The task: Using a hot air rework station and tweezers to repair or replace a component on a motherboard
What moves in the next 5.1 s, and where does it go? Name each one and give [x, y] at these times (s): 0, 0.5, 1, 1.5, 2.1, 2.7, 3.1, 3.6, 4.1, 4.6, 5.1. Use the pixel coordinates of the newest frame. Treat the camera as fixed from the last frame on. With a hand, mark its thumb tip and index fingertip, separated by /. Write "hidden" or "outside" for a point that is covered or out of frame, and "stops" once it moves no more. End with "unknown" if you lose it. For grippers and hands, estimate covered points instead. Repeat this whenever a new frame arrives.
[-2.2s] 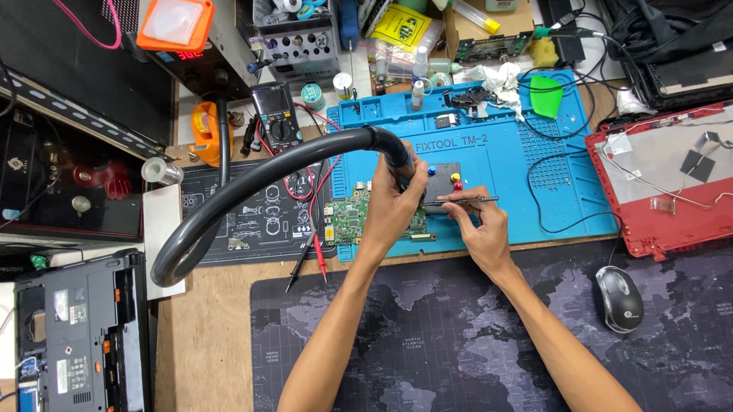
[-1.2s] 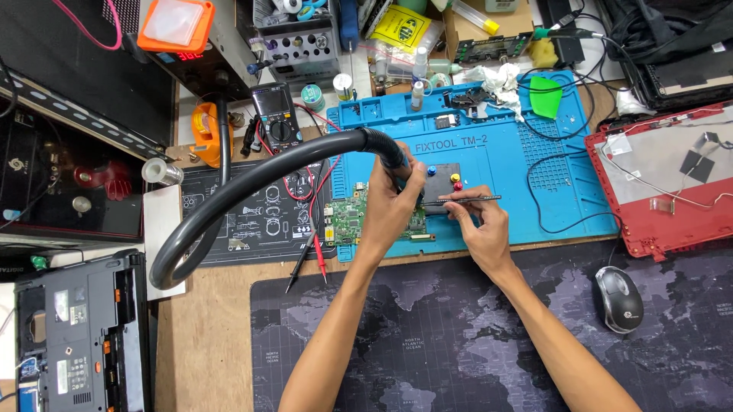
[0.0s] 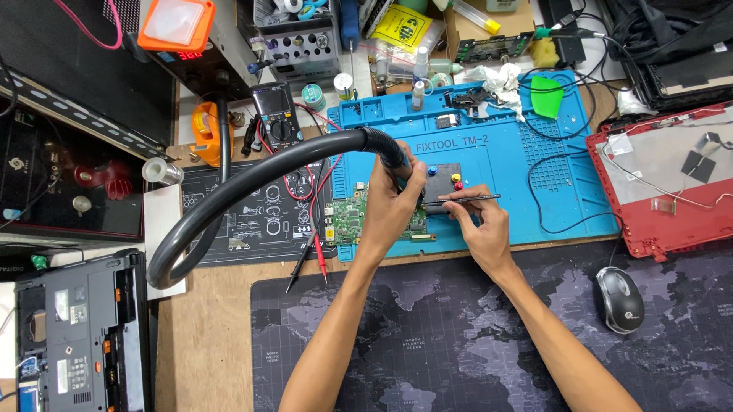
left hand: [419, 165]/[415, 164] [422, 164]/[419, 166] [423, 165]/[418, 165] [420, 163]/[417, 163] [419, 164]/[416, 162] [420, 165]/[417, 164] [420, 164]/[416, 162] [406, 161]/[398, 157] [417, 166]/[411, 162] [422, 165]/[419, 165] [422, 166]/[419, 168]

